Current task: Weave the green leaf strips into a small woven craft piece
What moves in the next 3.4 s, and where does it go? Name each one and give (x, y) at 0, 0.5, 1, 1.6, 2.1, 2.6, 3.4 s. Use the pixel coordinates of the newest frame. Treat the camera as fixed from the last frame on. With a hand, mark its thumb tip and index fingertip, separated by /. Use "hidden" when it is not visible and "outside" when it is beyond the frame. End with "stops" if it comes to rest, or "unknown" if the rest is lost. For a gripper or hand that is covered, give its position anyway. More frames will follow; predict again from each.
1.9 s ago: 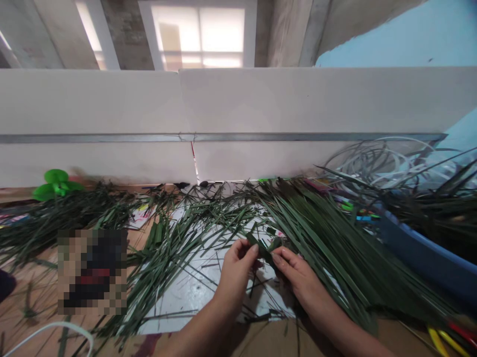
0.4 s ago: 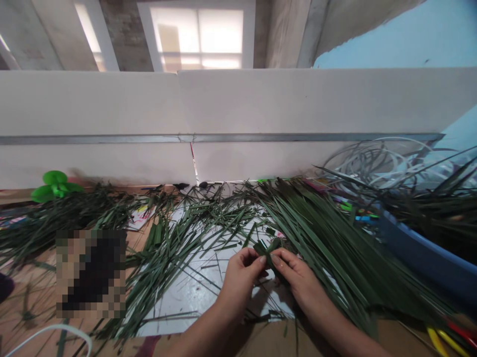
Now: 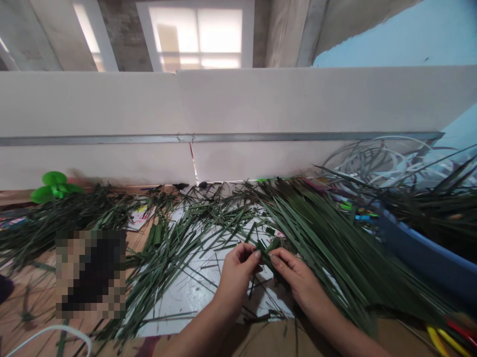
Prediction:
left hand: (267, 251)/(258, 255) (270, 256)/(261, 260) (256, 242)/(248, 247) (259, 243)/(259, 244) (261, 243)/(258, 247) (274, 261)/(265, 261) (278, 264)/(268, 264)
right hand: (269, 255)/(267, 267) (269, 256)/(266, 266) (274, 249)/(272, 238) (272, 254)/(275, 260) (270, 260)/(267, 240) (275, 249)/(269, 245) (274, 250)/(270, 260)

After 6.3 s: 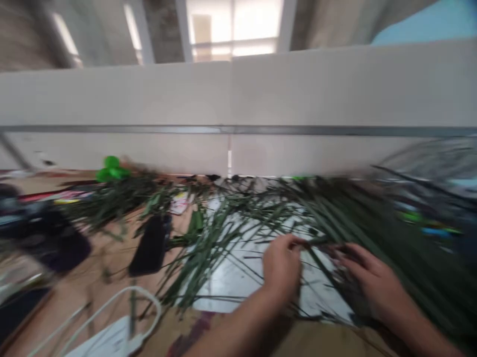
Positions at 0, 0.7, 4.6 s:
folded green leaf craft piece: (313, 248) (285, 257) (313, 261)
small dark thread snips: (340, 254) (336, 267) (348, 250)
left hand: (299, 249)/(308, 244) (290, 267)/(292, 259) (324, 251)/(327, 272)
right hand: (331, 250)/(328, 250) (338, 274)/(335, 273) (327, 247)/(325, 249)

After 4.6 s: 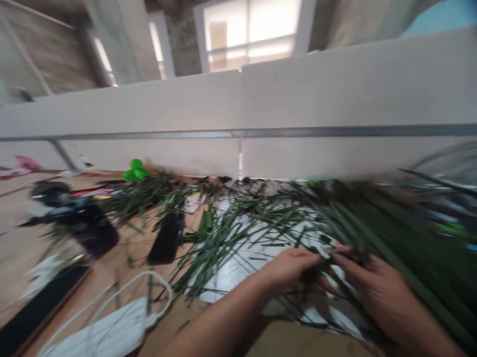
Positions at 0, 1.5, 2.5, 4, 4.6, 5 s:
folded green leaf craft piece: (319, 266) (321, 252) (319, 248) (319, 249) (323, 250) (323, 251)
small dark thread snips: (358, 258) (347, 255) (338, 259) hidden hidden hidden
left hand: (330, 257)/(334, 278) (322, 246)/(313, 247) (321, 240)/(308, 242) (335, 260)/(317, 252) (331, 246)/(314, 251) (335, 252)/(320, 255)
right hand: (334, 253)/(333, 255) (328, 257)/(329, 263) stops

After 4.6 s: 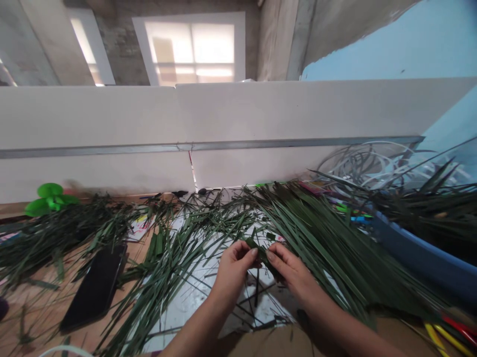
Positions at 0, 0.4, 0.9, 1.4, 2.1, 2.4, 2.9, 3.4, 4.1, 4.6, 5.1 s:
small dark thread snips: hidden hidden hidden hidden (280, 251) (275, 254) (271, 261) (270, 255) hidden hidden hidden
left hand: (263, 249)/(255, 257) (267, 254)/(260, 259) (268, 254)/(263, 259) (268, 254)/(262, 260) (246, 237)/(240, 245) (246, 237)/(241, 246) (256, 243)/(252, 245) (263, 249)/(255, 254) (267, 255)/(259, 260) stops
right hand: (267, 251)/(267, 263) (267, 251)/(268, 262) (267, 250)/(268, 261) (266, 251)/(266, 261) (275, 255)/(270, 241) (263, 258)/(263, 261) (262, 263)/(263, 268) (269, 249)/(267, 258) (267, 248)/(271, 262) stops

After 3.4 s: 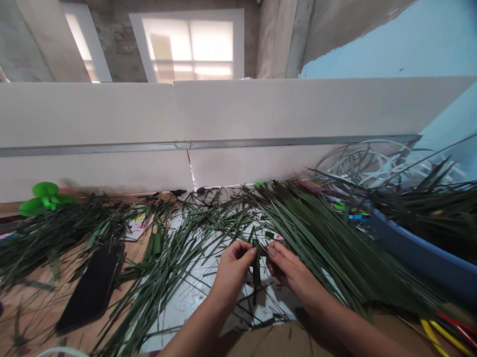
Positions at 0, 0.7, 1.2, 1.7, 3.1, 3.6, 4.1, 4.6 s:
folded green leaf craft piece: (258, 256) (261, 256) (261, 256) (261, 256) (262, 257) (256, 251) (261, 250) (254, 247)
small dark thread snips: (268, 254) hidden hidden hidden hidden hidden (280, 260) (278, 256)
left hand: (261, 248)/(254, 253) (265, 254)/(258, 258) (265, 255)/(257, 259) (266, 254)/(259, 259) (270, 265)/(263, 245) (254, 247)/(241, 244) (257, 253)/(254, 253) (257, 248)/(248, 247)
right hand: (267, 248)/(265, 257) (265, 246)/(270, 260) (266, 246)/(272, 262) (267, 245)/(272, 259) (268, 249)/(261, 245) (266, 252)/(268, 259) (279, 257)/(276, 261) (285, 257)/(277, 260)

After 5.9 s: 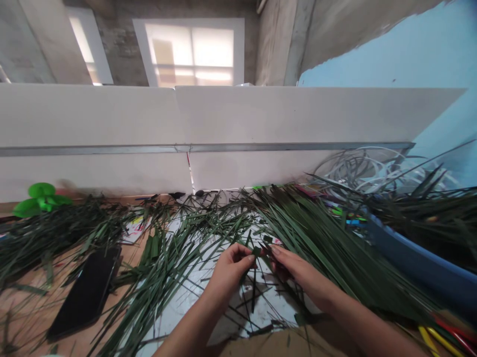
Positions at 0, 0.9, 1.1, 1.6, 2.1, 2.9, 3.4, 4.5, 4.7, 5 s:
folded green leaf craft piece: (258, 253) (262, 257) (262, 258) (262, 258) (262, 259) stops
small dark thread snips: (271, 255) hidden hidden hidden hidden (284, 249) stops
left hand: (261, 256)/(252, 256) (263, 262)/(256, 263) (263, 263)/(256, 263) (264, 264)/(256, 264) (267, 266)/(258, 266) (266, 259)/(264, 267) (267, 262)/(261, 265) (266, 267)/(261, 263) (269, 272)/(261, 260) (268, 269)/(260, 253)
right hand: (271, 247)/(266, 261) (264, 252)/(269, 265) (264, 253)/(268, 265) (264, 254)/(267, 265) (266, 251)/(268, 262) (269, 254)/(269, 252) stops

